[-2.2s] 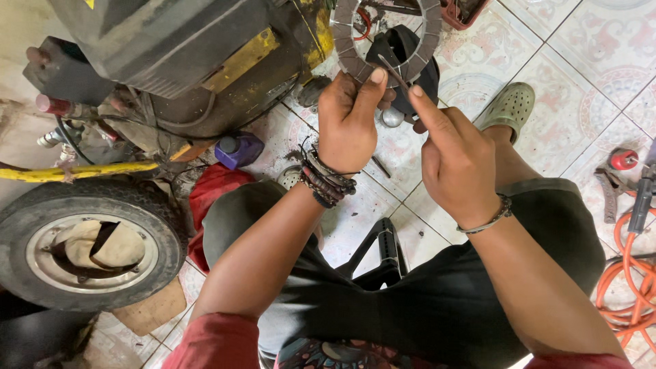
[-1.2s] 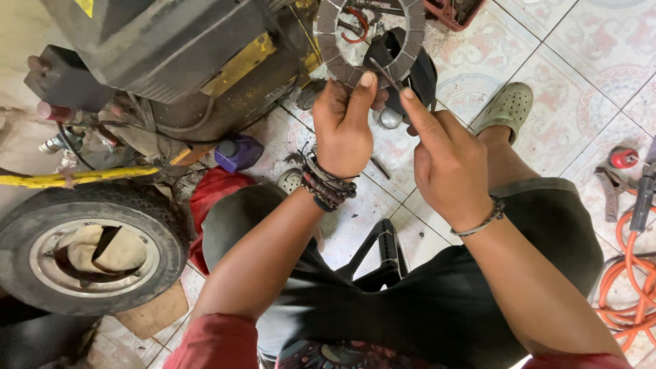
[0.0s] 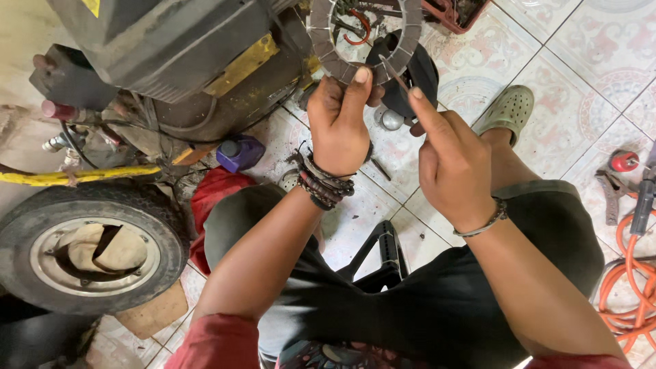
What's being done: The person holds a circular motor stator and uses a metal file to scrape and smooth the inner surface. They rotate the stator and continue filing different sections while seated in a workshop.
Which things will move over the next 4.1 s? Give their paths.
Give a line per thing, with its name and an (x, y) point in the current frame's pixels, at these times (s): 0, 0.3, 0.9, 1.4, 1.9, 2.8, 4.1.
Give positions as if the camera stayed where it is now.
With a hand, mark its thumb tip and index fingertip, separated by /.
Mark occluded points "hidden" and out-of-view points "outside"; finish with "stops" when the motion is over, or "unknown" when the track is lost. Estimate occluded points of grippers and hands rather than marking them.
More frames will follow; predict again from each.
segmented ring-shaped disc (stator): (365, 29) (373, 31) (380, 34) (381, 34) (380, 35) stops
left hand: (363, 72)/(372, 100) (369, 73)/(376, 103) (375, 76)/(380, 102) (375, 74)/(382, 98) (374, 75)/(377, 108) (376, 80)/(375, 113) (369, 81)/(380, 102)
right hand: (441, 137)/(416, 93) (439, 137)/(412, 95) (443, 134)/(413, 95) (442, 135)/(413, 95) (437, 141)/(409, 95) (438, 139)/(410, 94) (426, 131)/(399, 96)

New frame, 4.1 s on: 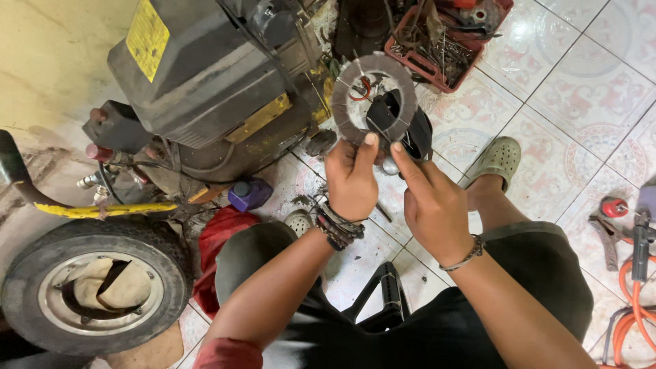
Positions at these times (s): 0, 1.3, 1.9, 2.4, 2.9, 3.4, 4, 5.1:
segmented ring-shaped disc (stator): (374, 100) (397, 97) (364, 86) (353, 83) (364, 92) (362, 93) (368, 96) (397, 99)
thin metal file blade with orange marking: (387, 139) (412, 132) (397, 137) (388, 139) (384, 136) (382, 137) (381, 135) (427, 132)
left hand: (369, 135)/(379, 152) (378, 138)/(389, 132) (357, 122)/(369, 134) (347, 119)/(358, 127) (356, 126)/(369, 143) (358, 129)/(366, 147) (363, 132)/(375, 144) (378, 135)/(389, 126)
right hand: (419, 177)/(394, 148) (444, 171)/(426, 143) (431, 176)/(407, 145) (426, 176)/(397, 148) (418, 175)/(392, 146) (416, 174)/(389, 146) (414, 173)/(387, 144) (450, 171)/(437, 143)

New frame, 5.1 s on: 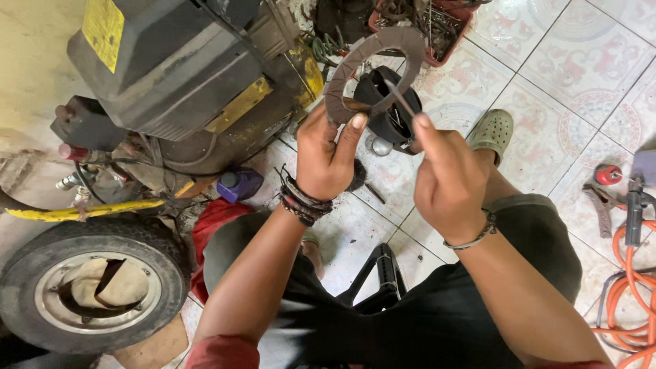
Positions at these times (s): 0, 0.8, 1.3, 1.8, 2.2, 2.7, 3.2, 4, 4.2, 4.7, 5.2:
segmented ring-shaped disc (stator): (375, 76) (354, 71) (351, 72) (363, 75) (312, 49) (326, 56) (331, 62) (347, 75) (313, 60) (341, 57) (379, 79)
thin metal file blade with orange marking: (409, 110) (375, 115) (372, 118) (369, 110) (375, 122) (372, 123) (372, 123) (368, 118) (365, 129) (394, 108) (402, 109)
left hand: (357, 116)/(369, 106) (352, 110)/(359, 122) (345, 109)/(360, 123) (358, 114)/(368, 127) (311, 92)/(324, 102) (324, 99)/(335, 109) (328, 101)/(339, 109) (345, 112)/(354, 127) (317, 99)/(332, 110) (332, 101)/(339, 107) (363, 112)/(374, 104)
right hand: (435, 149)/(419, 120) (414, 156)/(385, 122) (411, 159)/(381, 127) (405, 152)/(375, 119) (417, 162)/(386, 134) (413, 161)/(382, 132) (413, 161)/(382, 132) (406, 157)/(374, 127) (411, 162)/(376, 134) (427, 148)/(403, 115) (435, 147)/(412, 117)

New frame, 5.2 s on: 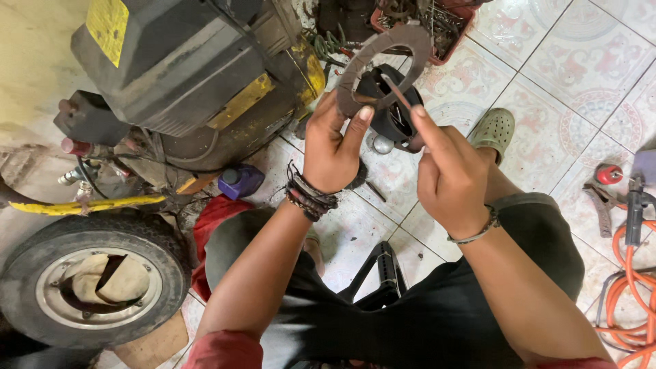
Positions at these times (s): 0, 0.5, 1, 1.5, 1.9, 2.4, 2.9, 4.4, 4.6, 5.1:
segmented ring-shaped disc (stator): (383, 72) (361, 64) (357, 65) (351, 64) (323, 55) (335, 53) (348, 61) (379, 107) (341, 92) (336, 91)
thin metal file blade with orange marking: (406, 103) (409, 90) (397, 99) (383, 103) (382, 107) (380, 111) (379, 109) (450, 105) (412, 116) (380, 115)
left hand: (367, 106)/(379, 97) (362, 102)/(369, 122) (362, 105)/(373, 119) (357, 102)/(369, 119) (331, 89)/(344, 101) (339, 93)/(347, 104) (351, 96)/(361, 108) (382, 121)/(396, 121) (356, 111)/(361, 97) (348, 101)/(369, 100)
right hand: (439, 142)/(416, 111) (435, 134)/(417, 95) (426, 144)/(405, 103) (417, 149)/(392, 111) (423, 153)/(391, 117) (424, 150)/(388, 120) (420, 148)/(387, 119) (442, 111)/(462, 68) (419, 140)/(417, 95) (406, 151)/(391, 113)

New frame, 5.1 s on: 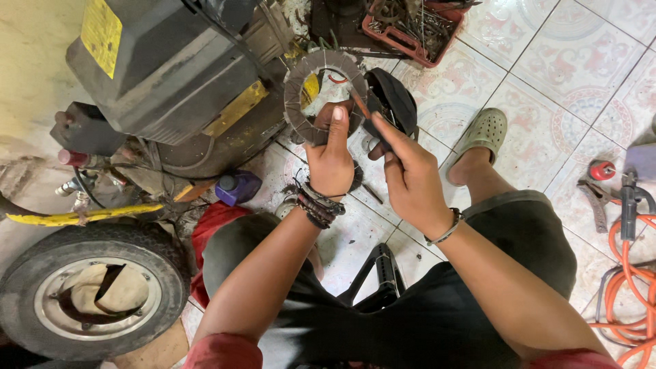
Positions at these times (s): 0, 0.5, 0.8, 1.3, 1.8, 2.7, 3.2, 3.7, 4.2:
segmented ring-shaped disc (stator): (326, 97) (310, 99) (262, 82) (352, 98) (374, 121) (387, 106) (356, 82) (352, 77) (370, 87)
thin metal file blade with orange marking: (370, 119) (359, 117) (346, 133) (430, 116) (424, 123) (435, 122) (386, 116) (386, 116) (439, 118)
left hand: (338, 107)/(359, 105) (323, 108)/(340, 98) (271, 81)/(289, 75) (354, 121)/(366, 121) (370, 128)/(383, 137) (400, 144)/(403, 139) (370, 126)/(371, 123) (356, 119)/(368, 117) (362, 125)/(376, 127)
right hand: (397, 154)/(380, 117) (390, 157)/(371, 124) (386, 166)/(356, 141) (425, 128)/(436, 88) (418, 131)/(435, 86) (429, 132)/(457, 93) (420, 141)/(398, 119) (424, 142)/(398, 120) (438, 127)/(452, 86)

